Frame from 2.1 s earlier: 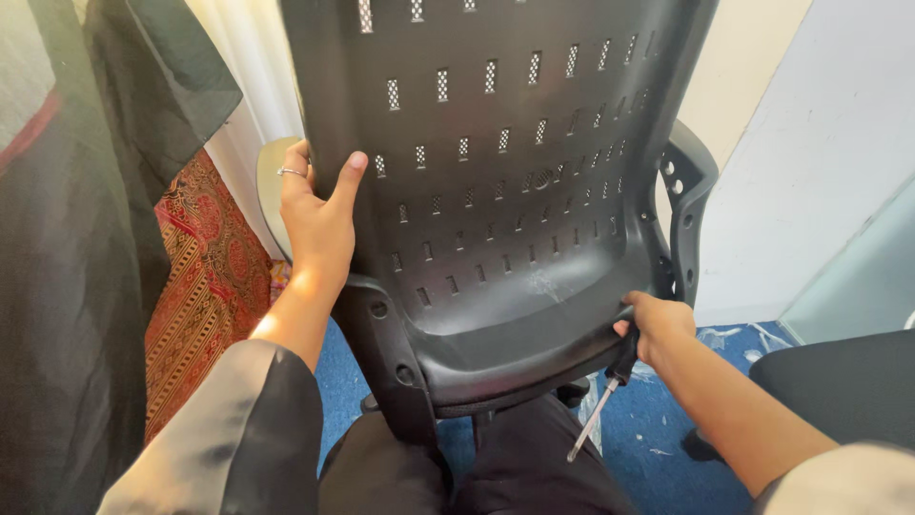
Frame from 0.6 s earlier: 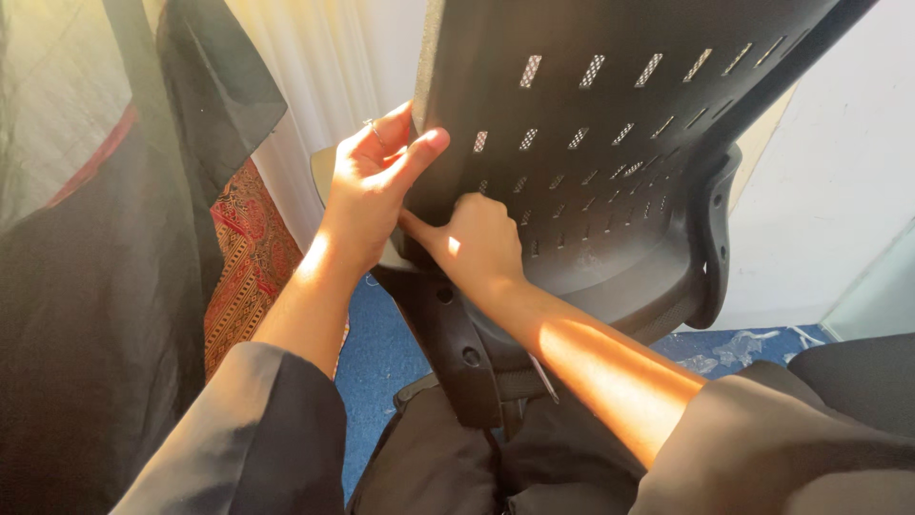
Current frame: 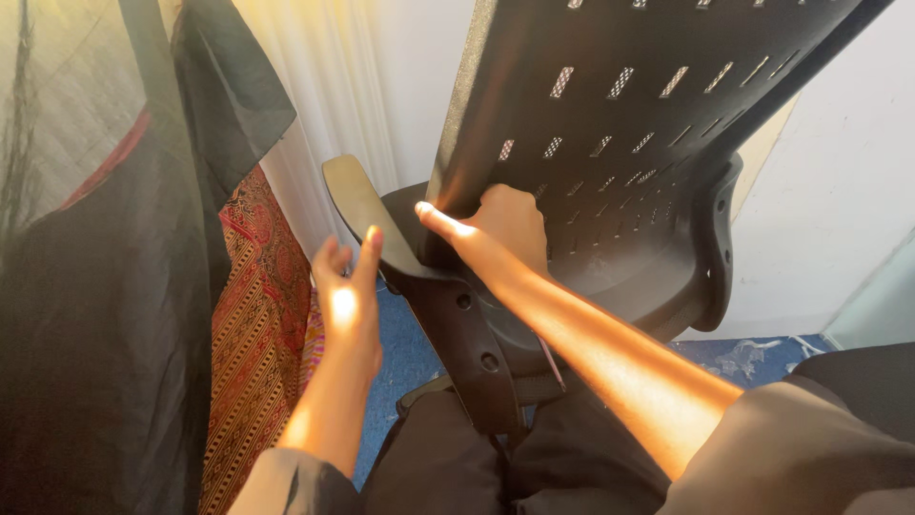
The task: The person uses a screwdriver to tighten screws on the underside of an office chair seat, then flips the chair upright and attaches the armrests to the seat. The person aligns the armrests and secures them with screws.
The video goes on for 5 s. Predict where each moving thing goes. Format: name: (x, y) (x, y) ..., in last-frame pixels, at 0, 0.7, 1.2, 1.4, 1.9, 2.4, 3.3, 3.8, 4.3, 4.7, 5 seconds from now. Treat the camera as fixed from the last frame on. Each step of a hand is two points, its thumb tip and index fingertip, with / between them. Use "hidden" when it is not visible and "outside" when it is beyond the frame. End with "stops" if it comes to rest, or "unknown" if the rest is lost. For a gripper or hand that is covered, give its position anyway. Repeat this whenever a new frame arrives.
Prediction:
black office chair with slotted backrest: (572, 222) (551, 223) (540, 240) (521, 238) (528, 238) (516, 245) (525, 237) (531, 235) (537, 230) stops
black-handled screwdriver: (549, 358) (560, 360) (673, 432) (754, 467) hidden hidden (829, 458) (570, 405) (505, 399) (515, 392) (534, 399)
small silver screw: hidden hidden hidden hidden hidden hidden (813, 334) (511, 309) (443, 299) stops
left hand: (383, 235)/(347, 233) (425, 301)/(415, 285) (417, 310)/(418, 299) (409, 311)/(406, 297) (398, 312)/(399, 301) (383, 321)/(384, 309) (394, 310)/(393, 296) (407, 306)/(405, 293) (416, 302)/(415, 294) stops
right hand: (419, 213)/(468, 229) (486, 263)/(484, 255) (627, 329)/(624, 331) (733, 362)/(732, 368) outside outside (778, 353)/(778, 349) (527, 307)/(522, 304) (449, 307)/(447, 299) stops

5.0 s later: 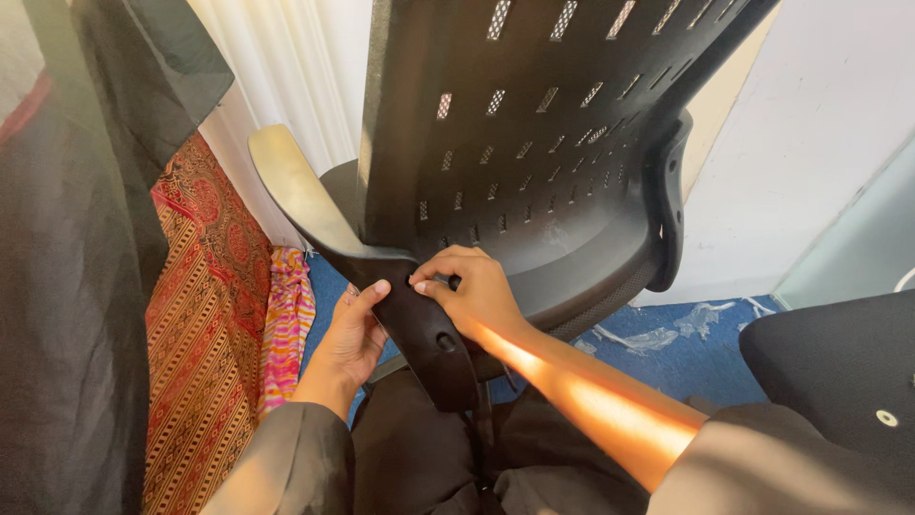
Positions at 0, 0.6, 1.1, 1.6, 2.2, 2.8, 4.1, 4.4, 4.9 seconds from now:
black office chair with slotted backrest: (505, 203) (504, 201) (505, 203) (498, 208) (498, 209) (523, 186) (510, 193) stops
black-handled screwdriver: (508, 375) (489, 372) (497, 369) (517, 371) (504, 364) (556, 239) (532, 331) (530, 337) (507, 345)
left hand: (384, 285)/(382, 275) (386, 287)/(381, 276) (384, 290)/(382, 271) (378, 289)/(371, 273) (347, 276)/(379, 271) (351, 278)/(378, 273) (404, 212)/(374, 193) (403, 218)/(380, 200) (404, 222)/(385, 207)
right hand: (419, 287)/(417, 278) (419, 281)/(439, 253) (416, 280)/(421, 257) (415, 282)/(423, 261) (414, 294)/(420, 268) (419, 217)/(342, 176) (441, 258)/(435, 231) (434, 292)/(427, 272) (424, 291)/(415, 274)

